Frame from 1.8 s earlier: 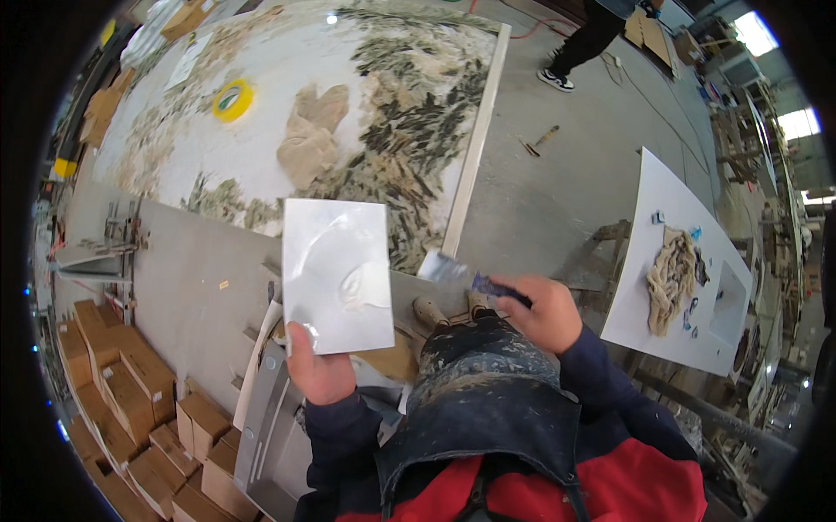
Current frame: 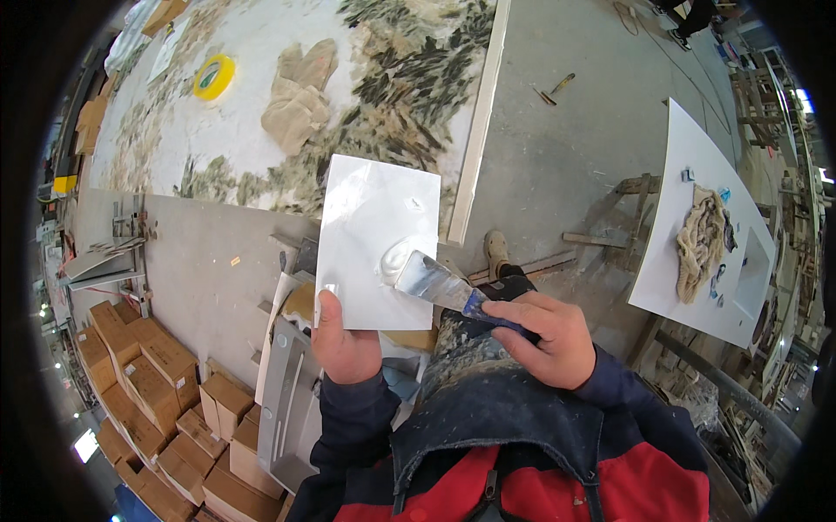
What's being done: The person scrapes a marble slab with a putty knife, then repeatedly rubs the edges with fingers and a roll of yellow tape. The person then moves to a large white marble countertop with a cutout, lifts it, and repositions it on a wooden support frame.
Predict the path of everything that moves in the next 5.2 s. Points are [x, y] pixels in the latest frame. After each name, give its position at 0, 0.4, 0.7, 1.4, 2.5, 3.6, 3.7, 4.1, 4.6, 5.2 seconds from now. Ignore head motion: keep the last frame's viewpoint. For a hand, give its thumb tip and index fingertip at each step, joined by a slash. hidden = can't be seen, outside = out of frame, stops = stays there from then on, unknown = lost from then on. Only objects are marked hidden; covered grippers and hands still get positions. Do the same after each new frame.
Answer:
white rectangular tile: [379, 243] [340, 255] [338, 261] [352, 245] [406, 79] [397, 25] [394, 26] [392, 20] [381, 10] [381, 10]
blue-handled putty knife: [460, 295] [521, 294] [495, 291] [483, 301] [538, 26] outside outside outside outside outside
long marble edge strip: [482, 111] [482, 111] [482, 111] [482, 111] [482, 111] [482, 111] [482, 111] [482, 111] [482, 111] [494, 59]
left hand: [316, 296]/[334, 258] [279, 308]/[299, 272] [270, 307]/[289, 278] [277, 293]/[295, 262] [347, 107]/[361, 104] [356, 37]/[359, 46] [355, 39]/[356, 48] [355, 38]/[360, 40] [347, 61]/[357, 77] [496, 102]/[471, 99]
right hand: [504, 336]/[493, 306] [532, 303]/[522, 289] [503, 292]/[493, 286] [494, 301]/[482, 294] [543, 37]/[542, 30] [517, 7]/outside [519, 6]/outside [546, 10]/[548, 4] [492, 1]/outside outside

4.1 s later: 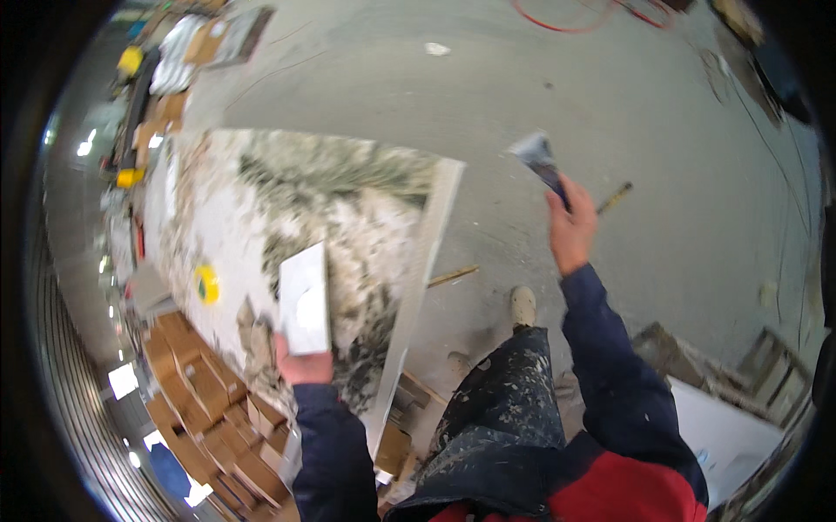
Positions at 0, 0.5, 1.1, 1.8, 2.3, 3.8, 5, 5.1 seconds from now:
blue-handled putty knife: [546, 170] [364, 277] [336, 254] stops
yellow tape roll: [206, 283] [206, 283] [206, 283] [206, 283] [206, 283] [206, 283] [204, 208] [205, 186]
long marble edge strip: [414, 300] [414, 300] [427, 337] [438, 330] [438, 324] [462, 366] hidden hidden
left hand: [277, 331]/[290, 307] [278, 353]/[301, 332] [407, 395]/[392, 377] [388, 403]/[411, 388] [395, 401]/[407, 392] [515, 216]/[522, 199] [520, 95]/[528, 106] [525, 146]/[526, 165]
right hand: [550, 194]/[557, 177] [399, 286]/[393, 267] [406, 255]/[413, 238] [452, 222]/[467, 235] [455, 219]/[464, 227] [206, 202]/[211, 208] [208, 196]/[209, 204] [209, 167]/[213, 179]

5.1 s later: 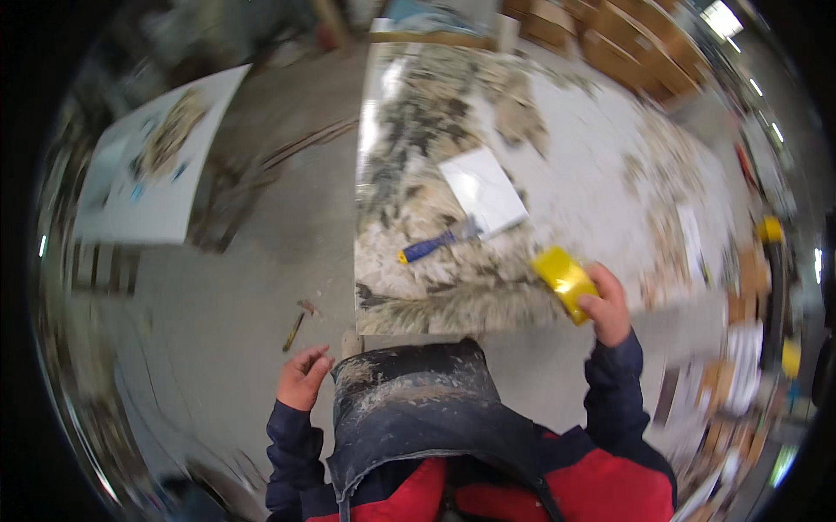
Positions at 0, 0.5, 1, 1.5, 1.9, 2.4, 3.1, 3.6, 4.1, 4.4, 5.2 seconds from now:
yellow tape roll: [566, 283] [317, 445] [407, 520] [388, 518] [404, 425] [470, 303] stops
piece of clear tape: hidden hidden hidden hidden hidden hidden [329, 367] [355, 341] [357, 338] [359, 337] [367, 331]
left hand: [328, 359]/[328, 346] [293, 414]/[312, 389] [196, 477]/[189, 471] [159, 462]/[161, 451] [218, 397]/[223, 389] [290, 360]/[288, 358] [319, 351]/[317, 342] [358, 315]/[360, 308] [366, 309]/[365, 303] [370, 310]/[360, 282] [337, 300]/[378, 287]
right hand: [578, 298]/[577, 285] [351, 458]/[362, 426] [391, 521]/[393, 509] outside [380, 479]/[399, 462] [470, 311]/[479, 311] [339, 385]/[342, 379] [375, 345]/[380, 351] [376, 342]/[379, 349] [380, 342]/[383, 347] [386, 337]/[395, 343]

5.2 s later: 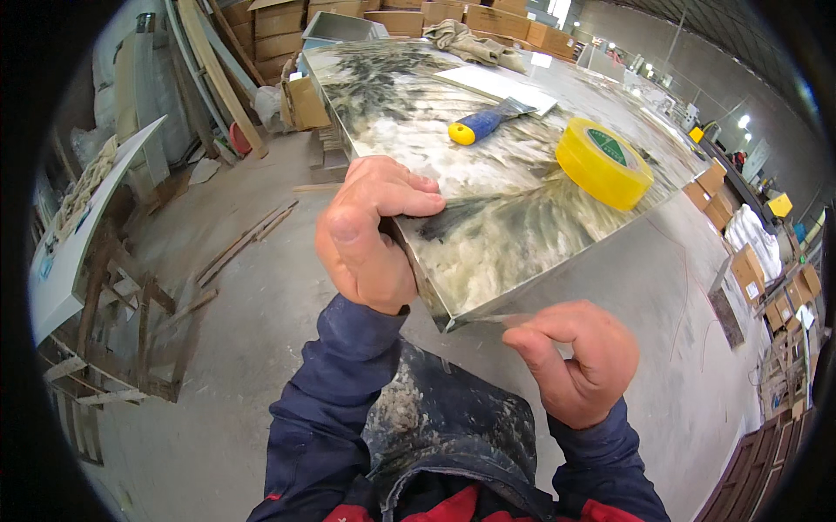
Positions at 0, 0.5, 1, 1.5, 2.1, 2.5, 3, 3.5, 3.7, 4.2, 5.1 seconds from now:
long marble edge strip: [347, 146] [351, 154] [352, 165] [358, 163] [355, 165] [363, 179] stops
left hand: [341, 216]/[430, 207] [289, 259]/[404, 234] [368, 306]/[445, 235] [335, 313]/[416, 260] [339, 331]/[414, 246] [480, 344]/[349, 243] [504, 297]/[451, 232] [536, 319]/[488, 273] [423, 369]/[352, 320] [341, 396]/[290, 326] [409, 337]/[398, 286]
right hand: [498, 341]/[528, 336] [500, 330]/[533, 321] [505, 331]/[538, 320] [502, 338]/[534, 319] [508, 329]/[538, 315] [508, 315]/[537, 310] [558, 268]/[580, 284] [550, 362]/[568, 355] [526, 363]/[543, 348] [455, 431]/[449, 307] [407, 422]/[418, 393]

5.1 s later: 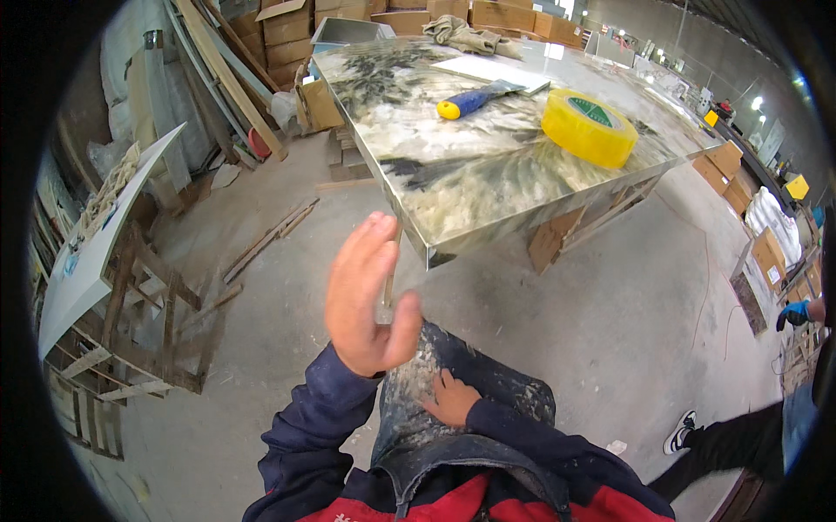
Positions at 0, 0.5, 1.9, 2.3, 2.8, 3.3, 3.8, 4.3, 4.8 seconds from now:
long marble edge strip: [361, 146] [346, 131] [349, 126] [343, 129] [344, 135] [343, 136] [354, 140] [351, 136] [363, 148]
left hand: [406, 291]/[391, 237] [381, 199]/[430, 180] [372, 199]/[423, 187] [378, 194]/[428, 184] [387, 197]/[433, 186] [366, 206]/[424, 186] [394, 193]/[435, 185] [377, 196]/[425, 183] [485, 321]/[396, 227]
right hand: [424, 404]/[436, 376] [505, 341]/[508, 308] [456, 292]/[445, 261] [523, 264]/[528, 196] [425, 241]/[457, 192] [449, 225]/[466, 187] [450, 295]/[474, 221] [450, 275]/[454, 242] [594, 154]/[604, 120]

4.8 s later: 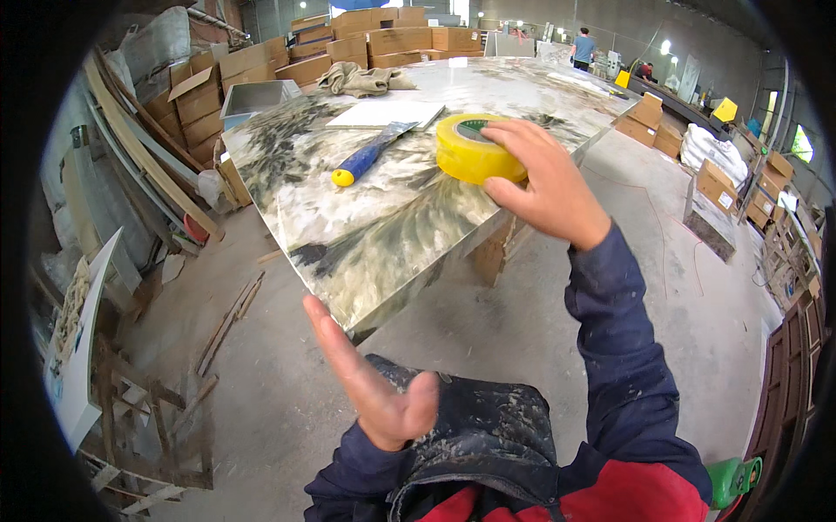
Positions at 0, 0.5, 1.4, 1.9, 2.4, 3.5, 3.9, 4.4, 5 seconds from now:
yellow tape roll: [481, 149] [550, 304] [559, 359] [614, 394] [591, 357] [497, 151] stops
piece of clear tape: hidden hidden [436, 464] hidden hidden [360, 510] [375, 342] [372, 338] [379, 336]
left hand: [429, 369]/[320, 312] [460, 416]/[415, 362] [343, 508]/[321, 506] outside outside [334, 521]/[300, 506] [332, 340]/[317, 322] [331, 319]/[290, 275] [355, 318]/[284, 285]
right hand: [495, 172]/[499, 134] [573, 366]/[580, 306] [564, 421]/[551, 383] [607, 507]/[623, 444] [627, 446]/[620, 414] outside [416, 373]/[435, 375] [409, 372]/[419, 370] [414, 372]/[429, 365]

